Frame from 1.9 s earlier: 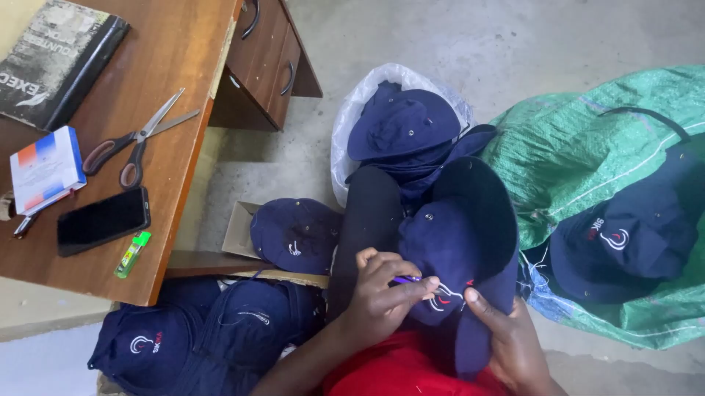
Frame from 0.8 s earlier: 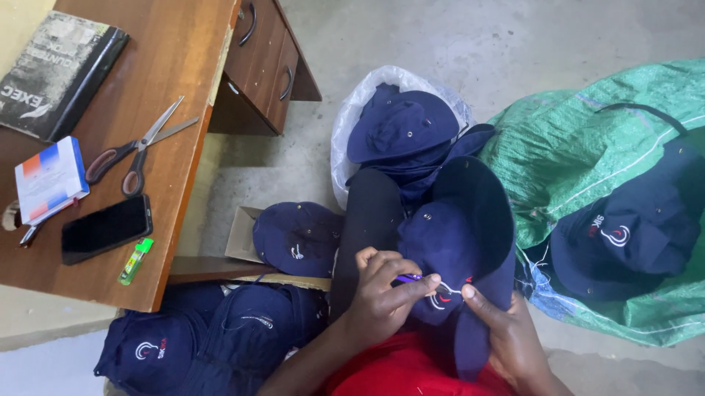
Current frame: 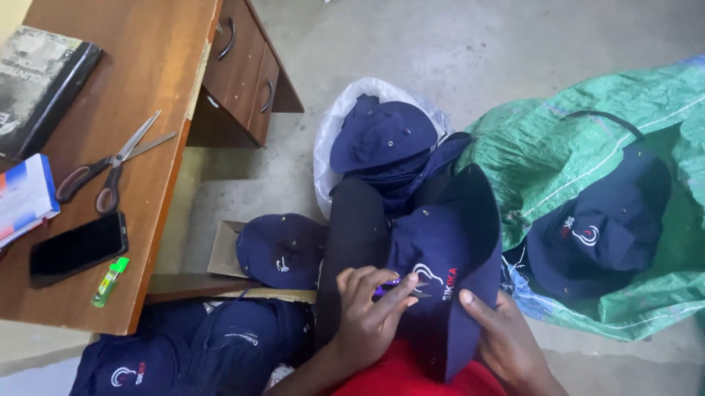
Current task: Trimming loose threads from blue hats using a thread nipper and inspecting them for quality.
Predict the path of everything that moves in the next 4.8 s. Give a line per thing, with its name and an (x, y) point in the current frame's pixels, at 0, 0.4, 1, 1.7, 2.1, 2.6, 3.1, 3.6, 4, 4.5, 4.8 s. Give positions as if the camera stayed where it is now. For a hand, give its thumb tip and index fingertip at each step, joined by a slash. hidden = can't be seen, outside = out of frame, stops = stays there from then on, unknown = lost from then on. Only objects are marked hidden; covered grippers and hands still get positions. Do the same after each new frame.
purple thread nipper: (397, 289) (409, 312) (410, 301) (407, 296) (408, 301) stops
left hand: (414, 294)/(414, 277) (430, 320)/(434, 304) (423, 308)/(427, 290) (422, 308)/(426, 287) (427, 311)/(427, 292) (422, 314)/(427, 291) (423, 311)/(428, 291) (424, 310)/(426, 290) (420, 300)/(425, 294) (425, 306)/(427, 293) (428, 307)/(432, 294)
right hand: (461, 294)/(445, 280) (466, 294)/(457, 278) (468, 290)/(457, 284) (472, 287)/(462, 282) (466, 287)/(452, 280) stops

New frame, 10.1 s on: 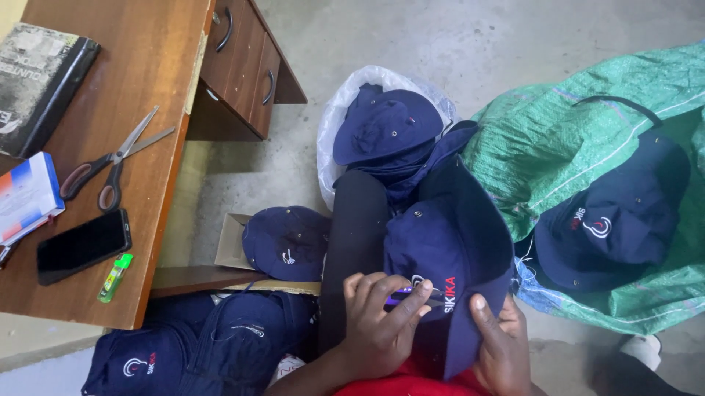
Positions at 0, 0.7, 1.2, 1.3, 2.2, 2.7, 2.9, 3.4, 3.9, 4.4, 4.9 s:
purple thread nipper: (409, 295) (406, 295) (403, 293) (402, 294) (401, 295) (401, 296) (401, 294) (400, 289) (392, 349) (379, 292) (406, 286)
navy bucket hat with logo: (448, 262) (446, 262) (446, 262) (445, 262) (442, 264) (442, 264) (444, 264) (446, 264) (455, 244) (456, 266) (455, 262)
left hand: (425, 303)/(427, 286) (422, 302)/(426, 287) (420, 304)/(424, 286) (418, 305)/(424, 286) (420, 293)/(422, 287) (420, 292)/(425, 290) (422, 296)/(423, 285) (423, 298)/(420, 278) (437, 381)/(435, 364) (412, 293)/(405, 260) (419, 300)/(433, 281)
right hand: (475, 298)/(466, 270) (472, 296)/(466, 270) (470, 296)/(464, 270) (472, 297)/(465, 273) (468, 301)/(461, 280) (468, 299)/(458, 282) (470, 299)/(461, 279) (473, 302)/(471, 277) (501, 263)/(463, 247) (509, 291)/(484, 277) (477, 302)/(474, 262)

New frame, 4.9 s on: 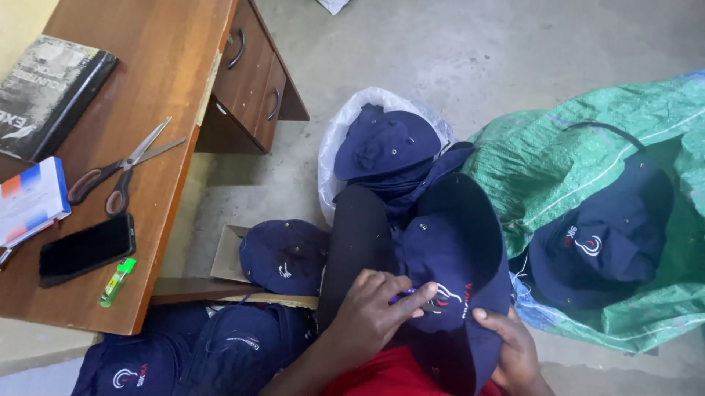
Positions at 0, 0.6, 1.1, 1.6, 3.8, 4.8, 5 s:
purple thread nipper: (408, 294) (380, 320) (333, 221) (328, 194) hidden (368, 271) (364, 303)
navy bucket hat with logo: (454, 275) (454, 240) (446, 193) (441, 231) (565, 209) stops
navy bucket hat with logo: (388, 144) (388, 144) (388, 144) (388, 144) (386, 146) (412, 206) (401, 224)
navy bucket hat: hidden hidden hidden hidden hidden (378, 170) (361, 185)
left hand: (420, 308)/(434, 289) (404, 322)/(427, 317) (358, 211)/(353, 188) (350, 195)/(336, 186) (403, 192)/(396, 177) (365, 266)/(357, 264) (357, 302)/(361, 299)
right hand: (475, 314)/(471, 275) (482, 281)/(476, 267) (434, 257)/(436, 235) (440, 273)/(436, 257) (497, 256)/(507, 268) (503, 214)/(495, 212) (456, 222)/(459, 206)

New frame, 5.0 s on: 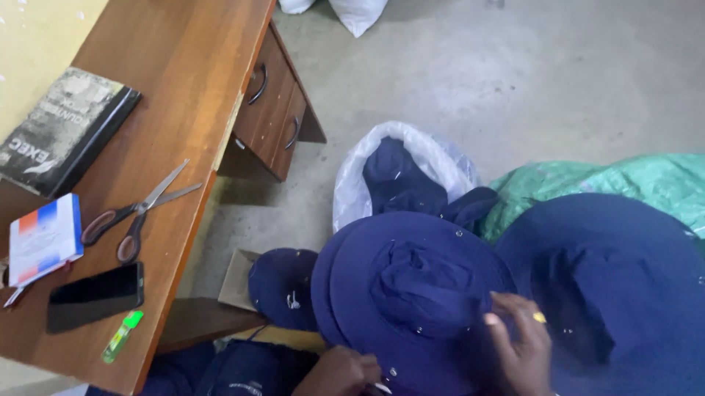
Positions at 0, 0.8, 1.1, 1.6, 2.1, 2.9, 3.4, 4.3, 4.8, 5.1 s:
purple thread nipper: (379, 387) (386, 333) (389, 309) (383, 310) (370, 351) (420, 351) (427, 358) stops
navy bucket hat with logo: (424, 295) (419, 304) (428, 310) (501, 285) (534, 303) (451, 319) (451, 316) (454, 319) stops
navy bucket hat: (397, 306) (390, 322) stops
left hand: (371, 384)/(376, 381) (439, 325)/(434, 280) (418, 310)/(416, 310) (407, 295)/(418, 294) (392, 353)/(397, 307) (423, 357)/(432, 335) (427, 361)/(441, 341) (431, 362)/(438, 339) (428, 352)/(442, 345) (430, 351)/(442, 340)
right hand: (489, 318)/(493, 299) (491, 331)/(504, 316) (505, 332)/(526, 317) (503, 379)/(528, 326) (507, 365)/(515, 347) (458, 338)/(453, 315) (456, 341)/(450, 327) (460, 345)/(457, 323) (461, 348)/(461, 312) (460, 352)/(461, 314)

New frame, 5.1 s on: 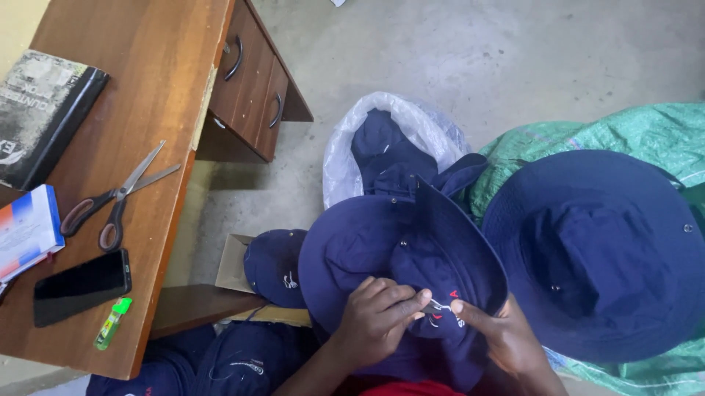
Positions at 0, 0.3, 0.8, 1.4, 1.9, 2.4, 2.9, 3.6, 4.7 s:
purple thread nipper: (419, 312) (420, 313) (420, 312) (420, 310) (416, 287) (404, 305) (409, 302) (410, 315) (407, 322)
navy bucket hat with logo: (446, 277) (445, 275) (447, 278) (449, 276) (441, 281) (466, 263) (457, 269) (449, 281) (447, 282)
left hand: (419, 307)/(429, 294) (412, 305)/(430, 298) (417, 306)/(432, 298) (419, 303)/(432, 294) (430, 287)/(423, 256) (417, 311)/(426, 302) (418, 301)/(429, 301) (428, 326)/(428, 305) (427, 326)/(427, 308)
right hand: (449, 305)/(450, 269) (448, 305)/(451, 262) (452, 307)/(457, 264) (452, 304)/(454, 265) (444, 352)/(433, 279) (462, 306)/(463, 268) (451, 318)/(454, 286) (458, 306)/(451, 282) (459, 310)/(459, 290)

